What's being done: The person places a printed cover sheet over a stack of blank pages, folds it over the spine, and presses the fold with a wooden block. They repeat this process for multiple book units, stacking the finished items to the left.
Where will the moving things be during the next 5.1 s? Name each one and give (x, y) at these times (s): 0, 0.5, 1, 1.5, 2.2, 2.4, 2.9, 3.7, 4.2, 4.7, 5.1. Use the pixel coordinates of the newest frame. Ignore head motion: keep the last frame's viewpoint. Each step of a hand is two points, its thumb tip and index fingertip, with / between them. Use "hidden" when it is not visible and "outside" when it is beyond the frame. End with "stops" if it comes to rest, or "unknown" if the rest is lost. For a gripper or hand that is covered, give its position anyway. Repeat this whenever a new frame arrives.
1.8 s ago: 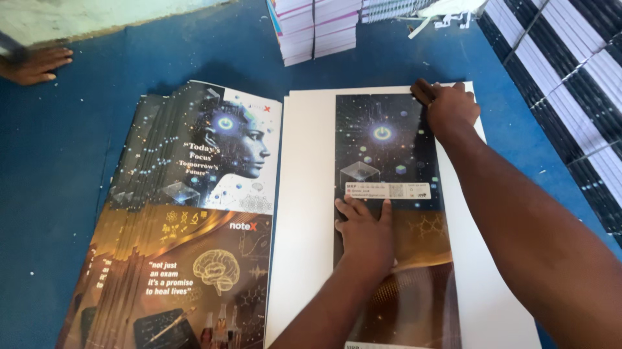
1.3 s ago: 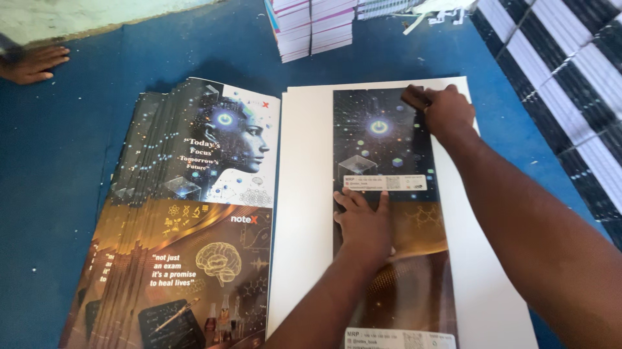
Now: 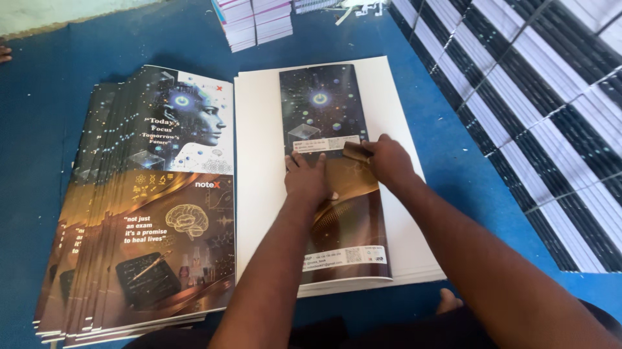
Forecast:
dark wooden block: (362, 153) (365, 179) (367, 211) (371, 236) (375, 263) (375, 264) (428, 192) (471, 194) stops
folded printed notebook cover: (330, 165) (330, 167) (329, 168) (331, 168) (331, 166) (331, 166) (331, 163) (332, 164) (335, 162) (309, 173) (275, 155)
right hand: (371, 155)/(363, 144) (378, 182)/(369, 168) (382, 216)/(368, 202) (387, 239)/(374, 232) (389, 257)/(388, 256) (391, 260)/(382, 251) (429, 196)/(424, 181) (369, 205)/(381, 185) (370, 193)/(369, 194) (383, 183)/(355, 187) (370, 192)/(371, 194)

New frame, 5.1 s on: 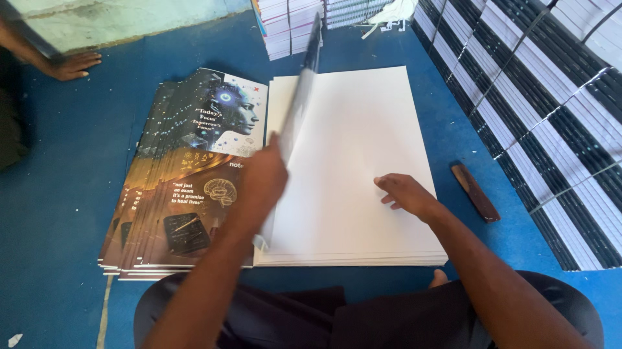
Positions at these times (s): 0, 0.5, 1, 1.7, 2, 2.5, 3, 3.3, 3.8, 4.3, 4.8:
folded printed notebook cover: (294, 136) (225, 151) (214, 162) (208, 157) stops
printed cover sheet with white inside: (345, 160) (345, 160) (345, 160) (343, 157) (341, 158) (340, 158) (349, 155) (350, 153) (355, 154) (365, 153) (359, 153)
left hand: (273, 160)/(272, 134) (191, 168)/(196, 144) (172, 185)/(165, 166) (254, 215)/(253, 195) (251, 214)/(250, 208) (267, 199)/(258, 194) (276, 206)/(269, 202) (279, 200)/(272, 190) (282, 188)/(275, 184) (295, 195)/(286, 174) (300, 197)/(292, 176)
right hand: (376, 179)/(379, 185) (403, 190)/(420, 178) (409, 194)/(428, 192) (417, 181)/(432, 180) (413, 191)/(434, 184) (411, 187)/(426, 195) (426, 181)/(458, 168) (427, 184)/(457, 169) (434, 172)/(444, 173) (445, 155)/(453, 142) (410, 136)/(408, 123)

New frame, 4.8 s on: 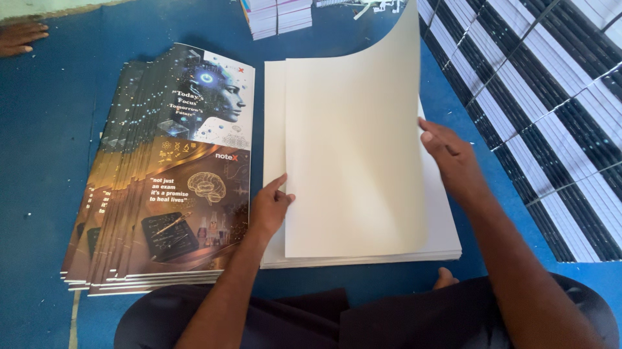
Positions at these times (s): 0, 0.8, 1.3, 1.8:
printed cover sheet with white inside: (365, 153) (364, 151) (356, 145) (343, 145)
left hand: (294, 198)/(284, 175) (298, 196)/(289, 173) (300, 201)/(298, 182) (312, 185)/(309, 189)
right hand: (423, 136)/(417, 121) (376, 167)/(400, 129) (338, 178)/(369, 133) (323, 182)/(347, 135)

